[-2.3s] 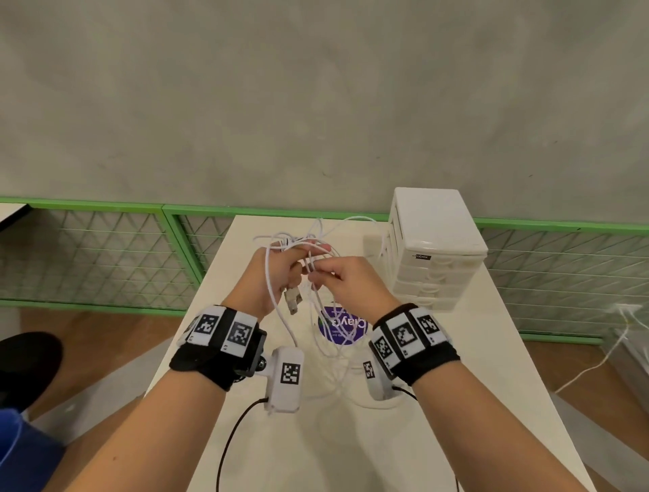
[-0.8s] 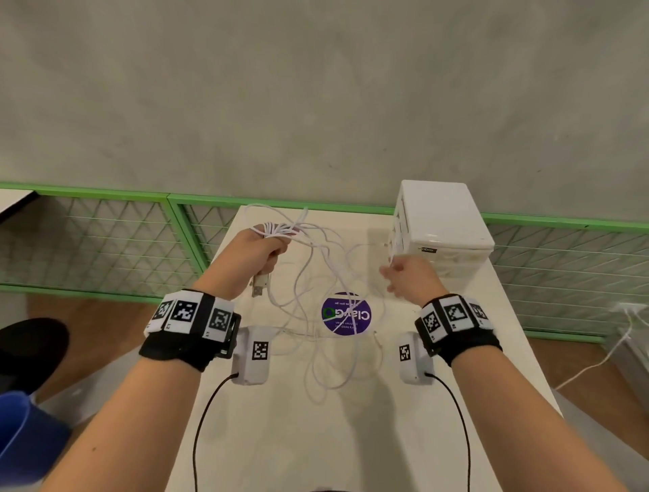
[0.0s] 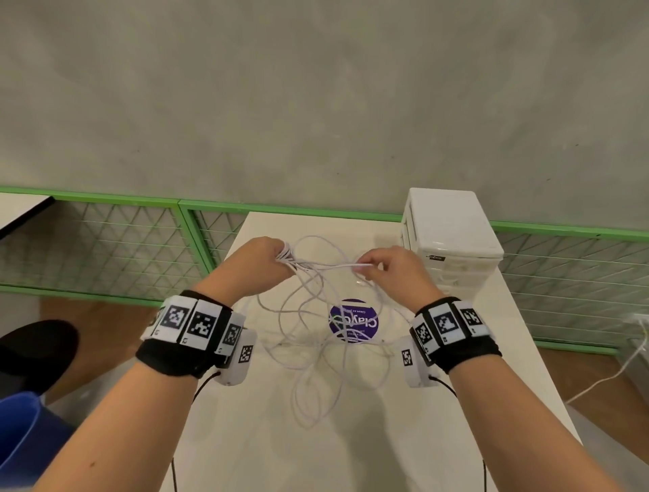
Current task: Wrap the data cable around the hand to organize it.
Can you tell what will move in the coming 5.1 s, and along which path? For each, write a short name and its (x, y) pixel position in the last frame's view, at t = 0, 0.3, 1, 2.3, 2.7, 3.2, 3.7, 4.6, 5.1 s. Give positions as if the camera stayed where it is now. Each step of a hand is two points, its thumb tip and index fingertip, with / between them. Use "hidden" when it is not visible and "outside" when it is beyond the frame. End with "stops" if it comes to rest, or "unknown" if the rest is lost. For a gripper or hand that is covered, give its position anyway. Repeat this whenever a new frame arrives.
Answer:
bunch of white data cables: (309, 276) (322, 257) (327, 257) (329, 265) (338, 272) (334, 271) (329, 266) (314, 281) (327, 281)
left hand: (297, 263)/(281, 272) (322, 257)/(299, 255) (316, 235)/(306, 252) (328, 251)/(317, 255) (347, 273)/(330, 282) (323, 251)/(306, 269) (315, 257)/(291, 271) (297, 242)/(272, 256) (319, 251)/(298, 266)
right hand: (352, 265)/(350, 268) (352, 274)/(356, 253) (364, 253)/(383, 226) (375, 250)/(390, 280) (356, 258)/(363, 275) (372, 247)/(373, 259) (377, 224)/(368, 232) (367, 312)/(374, 303) (355, 303)/(358, 310)

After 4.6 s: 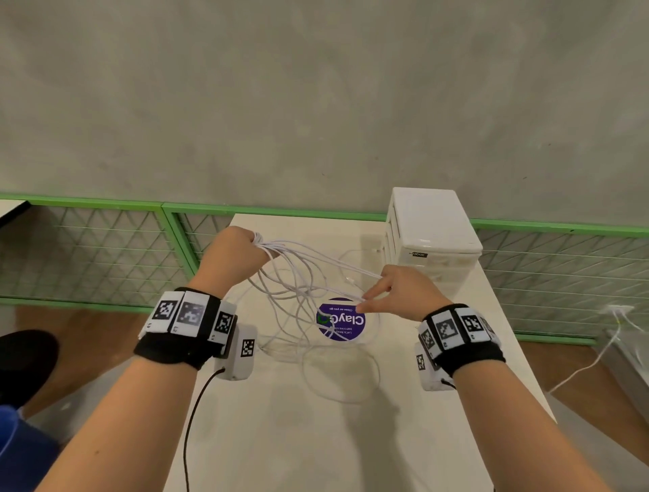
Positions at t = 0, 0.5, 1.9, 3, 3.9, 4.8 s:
bunch of white data cables: (299, 279) (313, 278) (288, 294) (286, 285) (295, 278) (315, 284)
left hand: (282, 241)/(257, 255) (304, 249)/(283, 265) (253, 266)/(230, 290) (242, 263)/(231, 289) (271, 251)/(252, 278) (311, 271)/(287, 288)
right hand: (352, 308)/(359, 299) (340, 299)/(343, 306) (433, 309)/(426, 313) (379, 278)/(377, 275) (326, 294)/(326, 285) (336, 259)/(324, 266)

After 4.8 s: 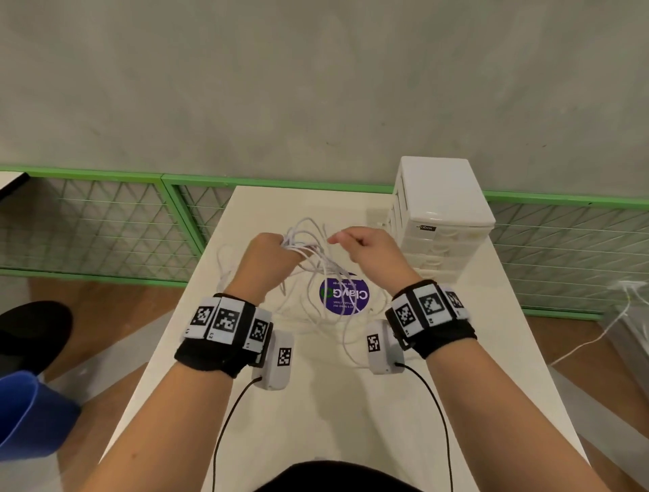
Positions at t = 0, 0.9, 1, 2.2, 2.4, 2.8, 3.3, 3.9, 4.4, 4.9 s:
bunch of white data cables: (316, 259) (293, 251) (297, 250) (310, 248) (321, 249) (343, 232) (293, 210) (342, 211) (313, 195) (328, 238)
left hand: (312, 245)/(288, 262) (277, 248)/(276, 261) (287, 245)/(286, 256) (313, 254)/(272, 247) (327, 234)/(293, 224) (334, 202)/(304, 212) (250, 116)/(233, 142) (348, 217)/(320, 253) (261, 61)/(294, 94) (317, 225)/(291, 258)
right hand: (339, 232)/(327, 240) (421, 245)/(409, 225) (399, 245)/(391, 229) (370, 227)/(364, 229) (343, 223)/(340, 209) (369, 241)/(370, 240) (388, 312)/(408, 285) (352, 203)/(342, 194) (324, 260)/(318, 275) (344, 228)/(352, 253)

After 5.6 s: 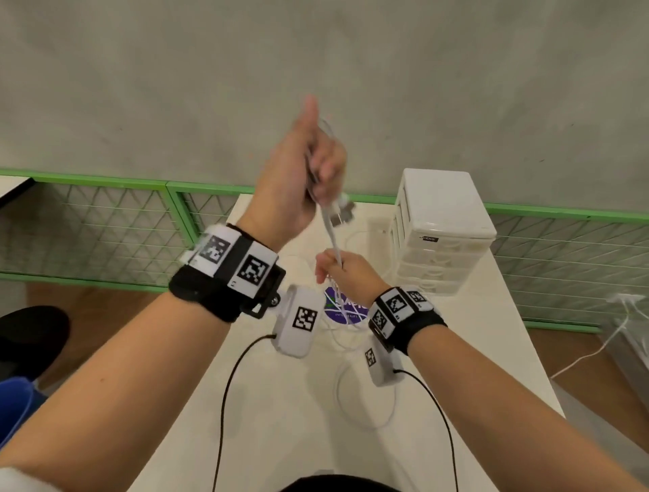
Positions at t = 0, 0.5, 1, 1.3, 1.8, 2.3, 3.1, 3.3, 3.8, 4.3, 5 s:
bunch of white data cables: (329, 218) (323, 243) (318, 242) (318, 240) (309, 238) (315, 247) (318, 251) (318, 246) (312, 247) (314, 243) (326, 236)
left hand: (308, 106)/(313, 166) (322, 214)/(297, 245) (316, 228)/(310, 248) (306, 219)/(306, 240) (294, 212)/(295, 232) (315, 231)/(305, 253) (324, 259)/(307, 268) (316, 246)/(309, 261) (311, 239)/(300, 253) (315, 242)/(310, 246) (348, 247)/(327, 246)
right hand: (318, 254)/(319, 277) (323, 247)/(329, 249) (352, 256)/(358, 233) (359, 244)/(354, 238) (358, 237)/(353, 247) (344, 239)/(333, 249) (378, 221)/(369, 225) (374, 227)/(364, 231) (374, 234)/(364, 240) (390, 225)/(381, 226) (354, 228)/(347, 223)

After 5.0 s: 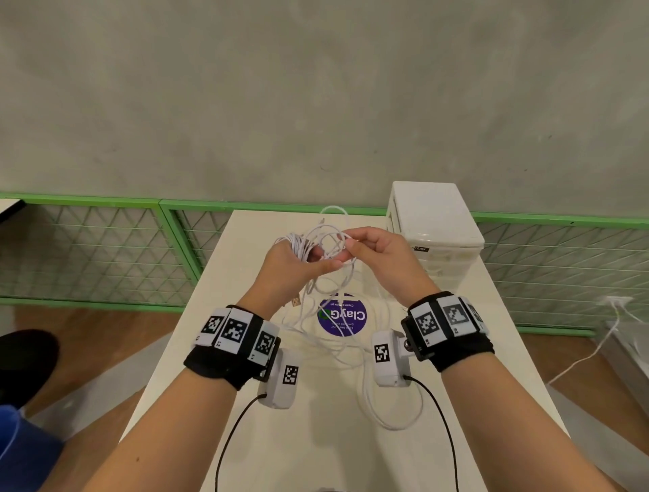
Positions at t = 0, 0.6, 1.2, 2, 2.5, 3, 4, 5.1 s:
bunch of white data cables: (319, 250) (305, 221) (248, 175) (244, 180) (293, 184) (299, 188) (285, 251) (302, 258)
left hand: (341, 259)/(320, 259) (307, 209)/(310, 237) (241, 168)/(246, 185) (229, 174)/(230, 181) (283, 183)/(286, 194) (288, 182)/(293, 199) (280, 248)/(262, 267) (308, 252)/(289, 270)
right hand: (347, 240)/(339, 236) (330, 261)/(336, 252) (334, 335)/(342, 348) (369, 326)/(366, 300) (387, 339)/(380, 323) (309, 322)/(309, 325) (350, 287)/(346, 287) (351, 279)/(340, 280)

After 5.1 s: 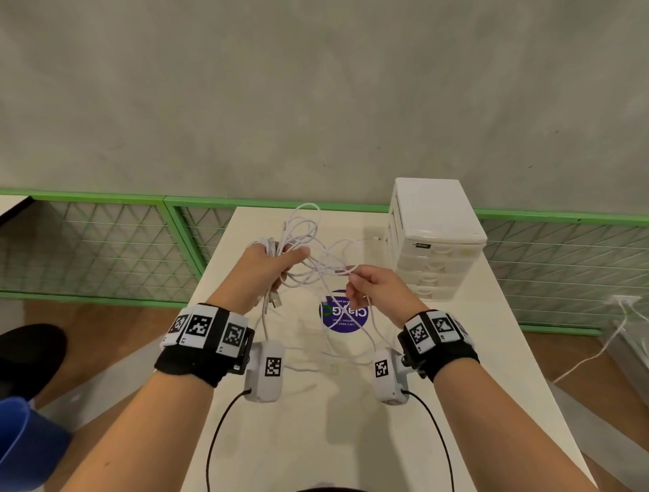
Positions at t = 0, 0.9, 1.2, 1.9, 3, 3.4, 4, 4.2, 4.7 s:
bunch of white data cables: (302, 254) (300, 259) (299, 249) (218, 189) (279, 230) (302, 251) (289, 264) (279, 257) (311, 235)
left hand: (308, 247)/(289, 265) (301, 264)/(309, 251) (304, 251)/(305, 254) (235, 200)/(242, 205) (275, 229)/(283, 228) (307, 255)/(315, 254) (285, 265)/(290, 269) (273, 253)/(285, 263) (308, 232)/(316, 241)
right hand: (352, 275)/(340, 276) (330, 286)/(325, 284) (336, 267)/(327, 267) (333, 319)/(344, 329) (390, 256)/(372, 249) (332, 275)/(333, 275) (384, 250)/(377, 253) (406, 248)/(402, 248) (400, 248)/(397, 249)

